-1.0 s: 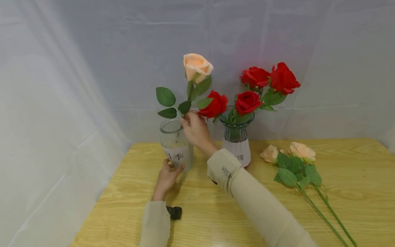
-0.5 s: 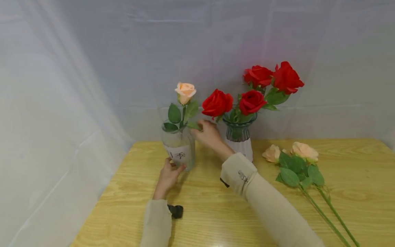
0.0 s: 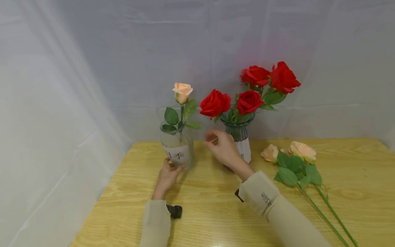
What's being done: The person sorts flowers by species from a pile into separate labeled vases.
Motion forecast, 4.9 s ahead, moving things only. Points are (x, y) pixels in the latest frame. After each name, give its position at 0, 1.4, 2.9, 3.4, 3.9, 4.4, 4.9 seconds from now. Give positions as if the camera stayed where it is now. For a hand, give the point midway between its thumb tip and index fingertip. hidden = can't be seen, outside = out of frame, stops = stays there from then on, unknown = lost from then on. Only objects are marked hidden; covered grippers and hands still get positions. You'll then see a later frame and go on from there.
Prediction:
right hand: (200, 140) (251, 158) (299, 178) (305, 192) (306, 204) (307, 207) (306, 198)

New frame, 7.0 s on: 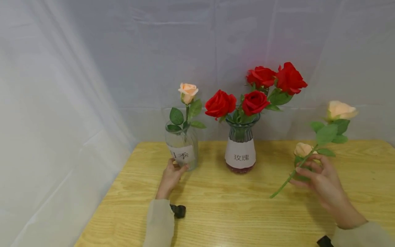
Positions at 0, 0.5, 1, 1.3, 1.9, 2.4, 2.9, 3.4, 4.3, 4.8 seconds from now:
peach rose: (317, 145) (338, 142) (341, 140) (336, 136) (328, 135) (317, 134) (306, 129) (283, 118) (246, 100) (222, 89)
right hand: (293, 162) (296, 157) (291, 153) (285, 149) (271, 144) (258, 139) (243, 133) (223, 124) (199, 114) (188, 115)

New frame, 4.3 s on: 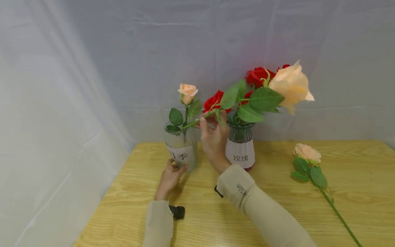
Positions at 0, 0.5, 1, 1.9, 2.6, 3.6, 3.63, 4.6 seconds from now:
peach rose: (245, 101) (222, 90) (200, 93) (189, 113) stops
right hand: (199, 115) (187, 115) (180, 124) (188, 134) (212, 153) (254, 165) (255, 165) (291, 169)

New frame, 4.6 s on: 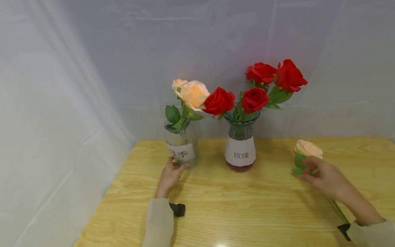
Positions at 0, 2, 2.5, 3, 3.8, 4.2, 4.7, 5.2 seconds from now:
peach rose: (314, 165) hidden hidden hidden (348, 131) (358, 123) (346, 115) (333, 108)

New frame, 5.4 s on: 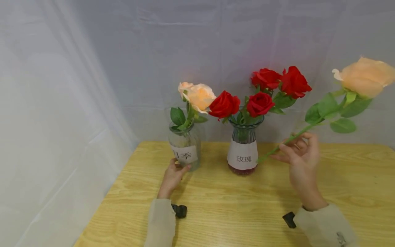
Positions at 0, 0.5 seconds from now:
peach rose: (331, 113) (322, 111)
right hand: (278, 139) (268, 135)

